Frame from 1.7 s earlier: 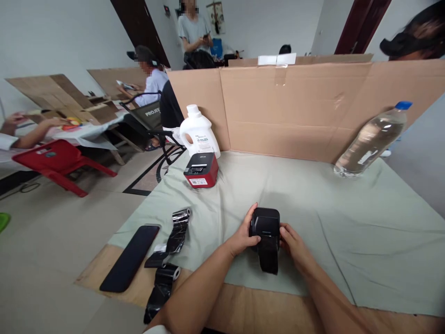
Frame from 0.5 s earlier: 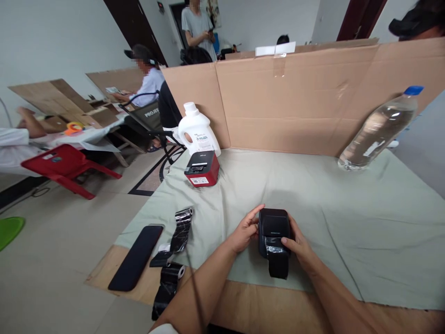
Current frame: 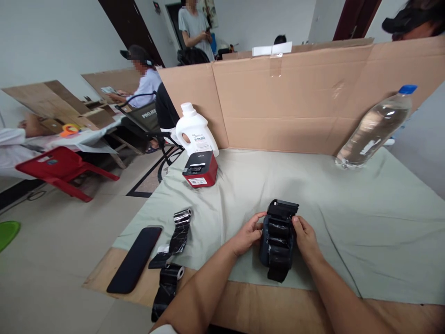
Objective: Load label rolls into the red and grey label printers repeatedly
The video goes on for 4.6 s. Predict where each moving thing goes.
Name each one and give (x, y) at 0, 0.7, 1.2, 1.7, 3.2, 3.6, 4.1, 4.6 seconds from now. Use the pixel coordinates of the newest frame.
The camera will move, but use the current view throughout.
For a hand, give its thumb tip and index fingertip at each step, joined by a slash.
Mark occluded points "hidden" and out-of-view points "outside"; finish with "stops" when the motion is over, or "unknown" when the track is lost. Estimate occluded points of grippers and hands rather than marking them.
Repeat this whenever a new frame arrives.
grey label printer: (279, 238) (276, 242) (279, 247) (279, 249) (276, 243) (278, 246) (279, 246) (280, 251)
black label roll: (279, 244) (279, 244) (278, 243) (281, 235) (184, 237) stops
crinkled black label roll: (181, 224) (181, 224) (181, 224) (181, 224) (206, 233) (282, 252) (285, 257) (287, 290)
left hand: (266, 234)/(268, 214) (260, 223)/(262, 223) (279, 235)/(282, 234) (274, 234)/(276, 221) (196, 235)/(206, 218) (273, 246)/(278, 236) (275, 242)/(280, 235) (274, 248)/(259, 223)

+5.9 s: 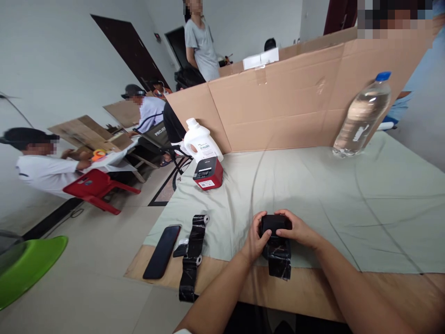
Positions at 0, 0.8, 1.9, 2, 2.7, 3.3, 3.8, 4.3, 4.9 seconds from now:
grey label printer: (275, 234) (270, 227) (355, 169) stops
red label printer: (208, 173) (208, 173) (208, 173) (208, 173) (209, 168) (238, 181) (279, 221) (277, 223) (275, 222)
left hand: (271, 231)/(265, 213) (260, 220)/(255, 208) (270, 224)/(268, 224) (271, 225)/(269, 224) (222, 174)/(212, 167) (242, 188)/(229, 176) (298, 251)/(271, 218) (284, 249)/(266, 224) (259, 229)/(260, 203)

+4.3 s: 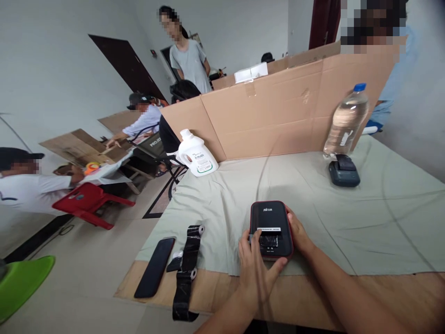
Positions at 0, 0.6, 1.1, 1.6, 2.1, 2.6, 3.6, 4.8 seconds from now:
small black label roll: hidden hidden hidden (270, 230) (273, 229) (272, 227) (201, 217) (190, 209)
left hand: (278, 256)/(261, 231) (254, 237)/(254, 211) (256, 235)/(251, 209) (255, 236)/(255, 210) (268, 227)/(275, 222) (268, 228)/(276, 222) (199, 216)/(201, 208) (190, 226)/(184, 221)
right hand: (290, 213)/(280, 204) (279, 254)/(273, 245) (275, 252)/(273, 247) (294, 211)/(289, 212) (290, 212)/(286, 216) (290, 212)/(286, 216) (288, 214)/(286, 216) (287, 215)/(285, 215)

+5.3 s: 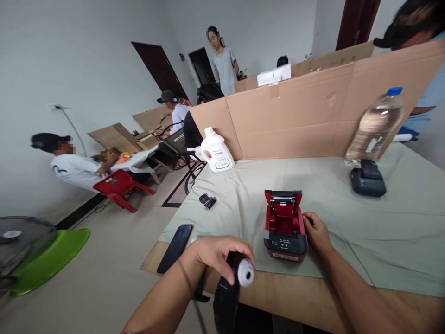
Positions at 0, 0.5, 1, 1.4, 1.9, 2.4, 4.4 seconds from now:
black label roll: (238, 271) (289, 229) (288, 230) (289, 229) (287, 231) (287, 231) hidden
left hand: (236, 280)/(252, 260) (286, 229)/(293, 220) (291, 229)/(289, 222) (287, 219)/(291, 217) (282, 227)/(276, 206) (263, 216)/(268, 199) (267, 241)/(267, 215)
right hand: (302, 216)/(300, 217) (302, 216)/(300, 218) (303, 216)/(300, 217) (304, 214)/(300, 217) (309, 219)/(305, 212) (290, 262)/(289, 239) (310, 223)/(303, 212)

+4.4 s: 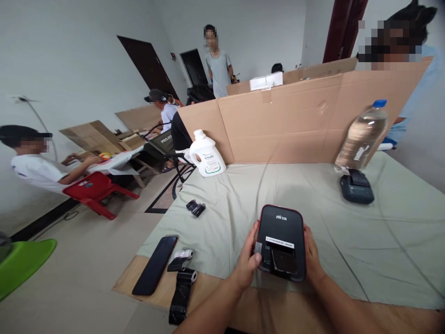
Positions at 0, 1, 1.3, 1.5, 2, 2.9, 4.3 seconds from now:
grey label printer: (357, 188) (357, 188) (357, 188) (357, 188) (354, 183) (268, 227) (277, 235)
red label printer: (281, 243) (221, 179) stops
left hand: (259, 258)/(259, 226) (207, 178)/(213, 177) (220, 191)/(227, 189) (246, 212)/(251, 212) (265, 219)/(268, 225) (256, 221)/(252, 207) (262, 226)/(263, 213)
right hand: (304, 234)/(296, 223) (282, 239)/(281, 232) (281, 240)/(279, 233) (283, 252)/(280, 245) (342, 183)/(363, 179) (286, 230)/(272, 228) (276, 235)/(285, 213)

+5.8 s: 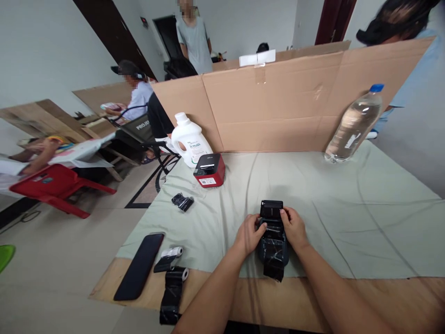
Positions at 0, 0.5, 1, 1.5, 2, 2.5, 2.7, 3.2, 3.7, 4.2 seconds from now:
crinkled black label roll: (273, 236) (276, 239) (277, 238) (227, 263) (193, 250) stops
black label roll: (176, 278) (176, 278) (176, 278) (176, 278) (176, 278) (174, 299) (217, 309) (275, 238) (274, 236) (272, 235)
left hand: (264, 223)/(264, 218) (274, 232)/(275, 230) (273, 233)/(276, 226) (227, 262)/(234, 248) (192, 244)/(197, 230) (169, 302)/(179, 293) (206, 327)/(225, 309) (276, 236)/(278, 228) (276, 234)/(280, 224) (255, 214)/(254, 201)

